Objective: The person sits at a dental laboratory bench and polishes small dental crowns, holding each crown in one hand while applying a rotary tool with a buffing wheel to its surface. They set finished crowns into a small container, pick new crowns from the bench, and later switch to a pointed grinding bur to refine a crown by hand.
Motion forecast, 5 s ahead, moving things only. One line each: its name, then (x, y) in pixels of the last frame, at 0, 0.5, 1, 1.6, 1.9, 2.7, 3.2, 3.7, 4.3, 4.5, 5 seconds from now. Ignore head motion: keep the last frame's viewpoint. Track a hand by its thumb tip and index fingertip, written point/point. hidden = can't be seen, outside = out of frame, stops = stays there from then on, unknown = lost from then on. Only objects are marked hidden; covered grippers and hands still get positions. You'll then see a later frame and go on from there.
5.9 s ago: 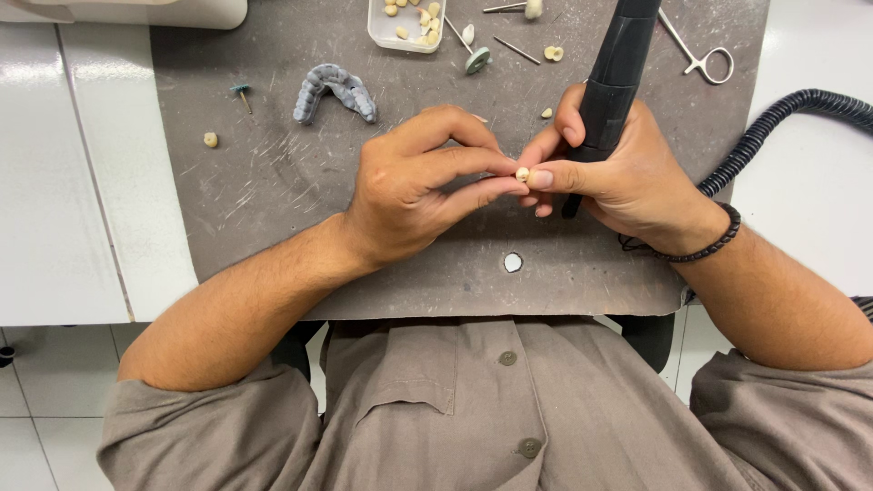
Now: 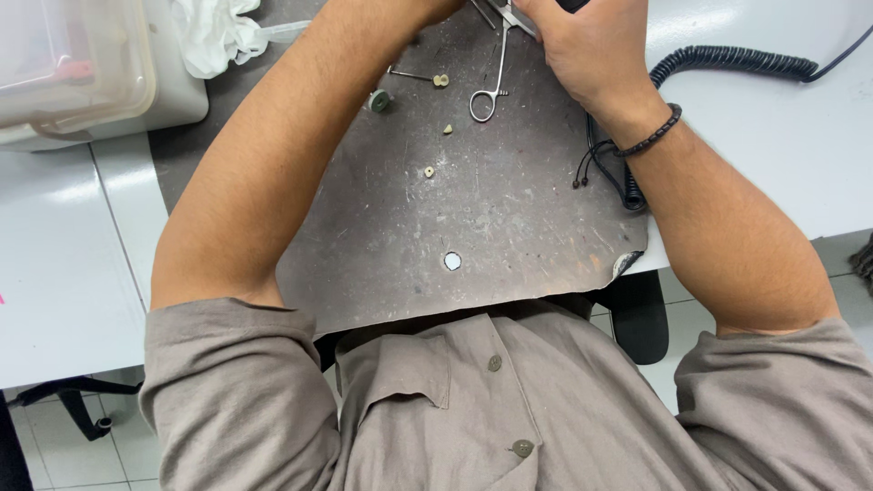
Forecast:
black rotary handpiece: hidden (503, 26) (481, 93) (489, 94) (491, 96) (492, 91) (490, 96) (481, 120) (460, 127) (466, 134) (451, 130)
pointed metal grinding bur: hidden hidden (338, 93) (353, 99) (357, 98) (377, 83) (381, 84) (394, 57) (390, 66) (393, 106) (418, 221)

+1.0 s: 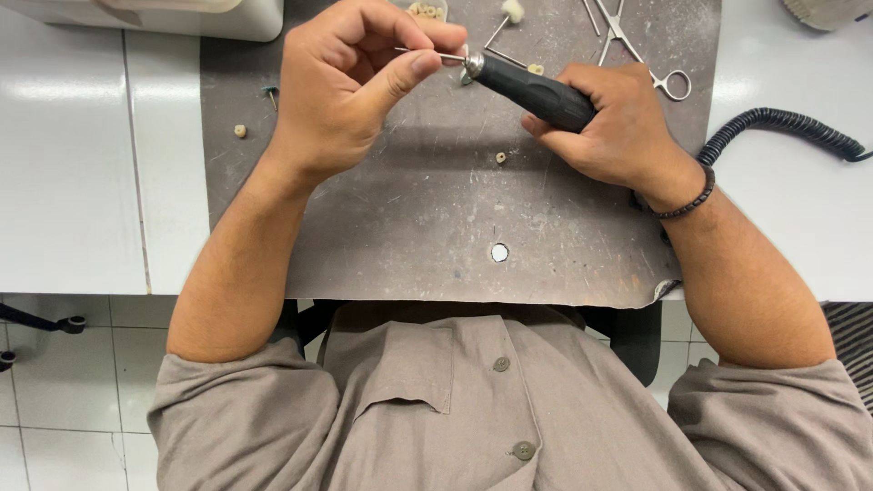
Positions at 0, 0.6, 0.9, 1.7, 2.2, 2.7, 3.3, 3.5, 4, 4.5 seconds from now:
black rotary handpiece: (546, 97) (550, 100) (551, 103) (554, 98) (550, 103) (545, 123) (524, 124) (533, 132) (534, 122) (691, 100)
pointed metal grinding bur: (431, 53) (441, 64) (445, 65) (456, 57) (455, 60) (478, 37) (474, 44) (468, 84) (472, 206) (593, 193)
left hand: (431, 57)/(428, 47) (443, 68)/(441, 55) (444, 71)/(441, 61) (429, 52)/(440, 39) (438, 60)/(444, 58) (507, 161)/(520, 68) (533, 161)/(540, 114) (525, 167)/(535, 103) (531, 164)/(532, 114) (516, 172)/(521, 132)
right hand: (525, 121)/(548, 109) (532, 128)/(557, 116) (538, 128)/(559, 115) (552, 116)/(571, 108) (550, 121)/(573, 114) (523, 181)/(541, 174) (507, 174)/(517, 169) (509, 171)/(526, 148) (549, 120)/(591, 81) (751, 48)/(649, 121)

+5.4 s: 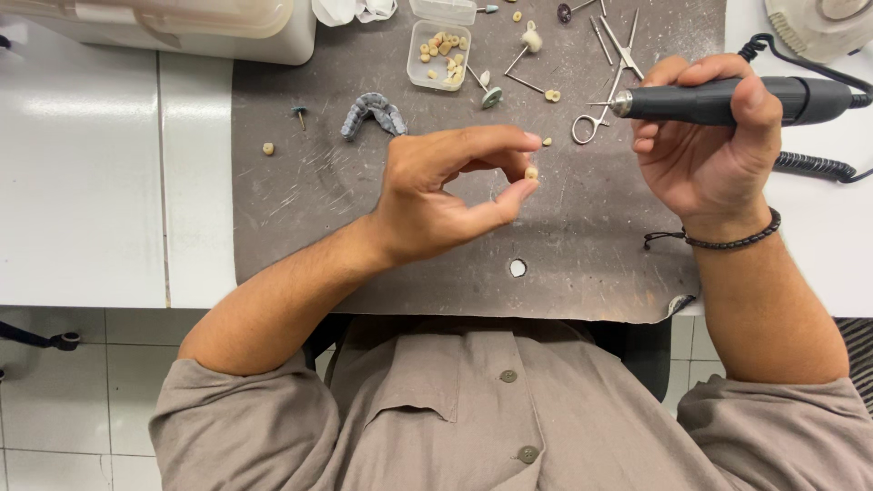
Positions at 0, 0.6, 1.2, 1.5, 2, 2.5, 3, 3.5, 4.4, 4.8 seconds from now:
black rotary handpiece: (730, 102) (748, 113) (752, 185) (693, 257) (650, 249) (645, 254) (744, 250) (715, 290) (691, 301) (684, 301)
small ivory dental crown: (531, 173) (537, 187) (549, 222) (546, 216) (552, 198) (549, 206) (560, 213) stops
pointed metal grinding bur: (600, 104) (613, 153) (609, 178) (593, 141) (636, 115) (631, 122) (625, 153) (580, 218) (572, 214) (570, 213)
left hand: (523, 179)/(534, 144) (526, 200)/(532, 187) (534, 230)/(540, 218) (527, 226)/(538, 214) (532, 209)/(545, 190) (539, 227)/(553, 201) (546, 226)/(563, 211) stops
right hand: (753, 81)/(694, 100) (724, 123)/(700, 117) (716, 194)/(692, 155) (613, 258)/(626, 200) (563, 222)/(624, 191) (561, 224)/(618, 195) (658, 238)/(675, 185) (586, 246)/(621, 211) (575, 236)/(610, 211) (573, 244)/(607, 212)

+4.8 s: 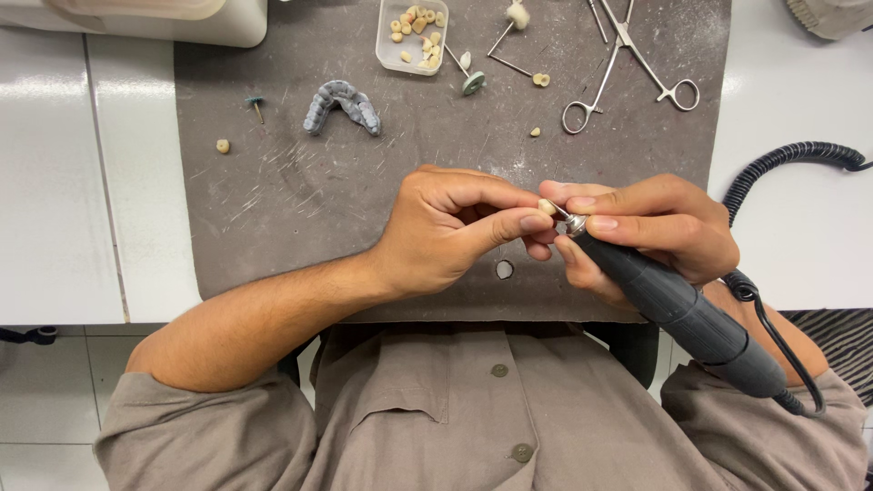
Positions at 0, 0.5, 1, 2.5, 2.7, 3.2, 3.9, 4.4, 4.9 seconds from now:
right hand: (562, 241)/(599, 212) (575, 257)/(597, 213) (577, 268)/(591, 218) (573, 258)/(597, 210) (565, 267)/(575, 211) (563, 252)/(591, 203) (583, 241)/(586, 225) (554, 240)/(589, 199) (575, 266)/(584, 213)

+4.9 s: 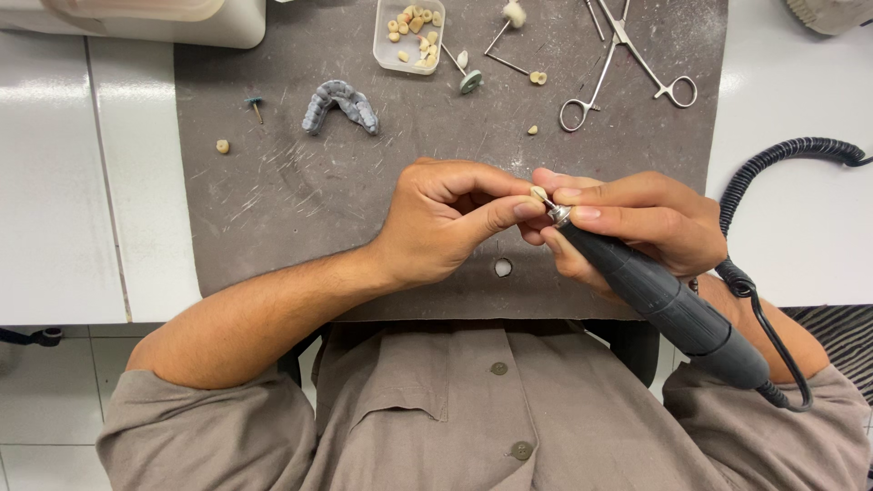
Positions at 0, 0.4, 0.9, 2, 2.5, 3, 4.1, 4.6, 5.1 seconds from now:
right hand: (574, 264)/(582, 210) (559, 222)/(591, 198) (559, 235)/(591, 203) (553, 234)/(586, 196) (553, 236)/(584, 201) (557, 227)/(590, 200) (557, 244)/(590, 204) (560, 256)/(588, 204) (558, 230)/(590, 195)

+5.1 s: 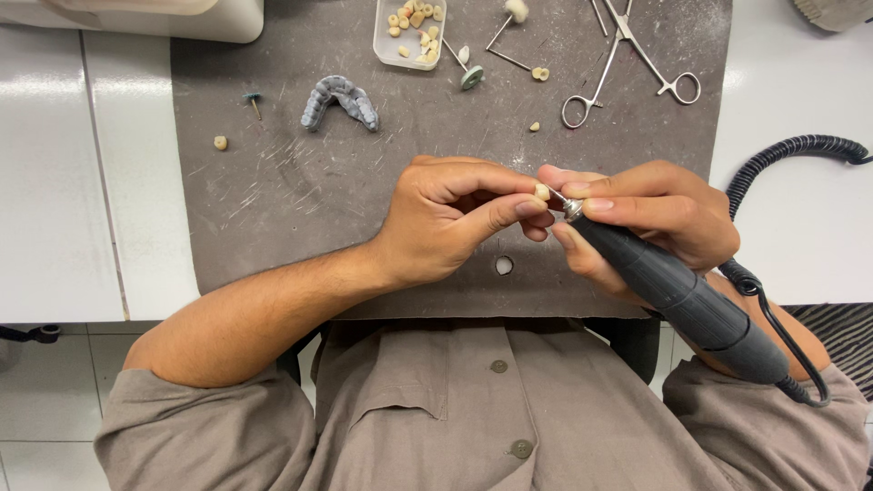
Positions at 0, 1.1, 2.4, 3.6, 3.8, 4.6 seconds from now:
black rotary handpiece: (681, 295) (680, 297) (730, 238) (726, 223) (724, 223) (699, 278)
small ivory dental crown: (542, 191) (542, 195) (523, 179) (521, 187) (519, 188) (533, 177)
pointed metal grinding bur: (558, 195) (559, 197) (593, 151) (591, 138) (588, 137) (580, 184)
left hand: (527, 205)/(545, 197) (528, 209)/(546, 197) (522, 192)/(518, 173) (515, 202)/(515, 178) (515, 207)/(513, 185) (519, 193)/(538, 179)
right hand: (559, 228)/(592, 193) (559, 237)/(596, 199) (626, 186)/(644, 150) (622, 169)/(638, 135) (619, 171)/(635, 134) (589, 218)/(623, 181)

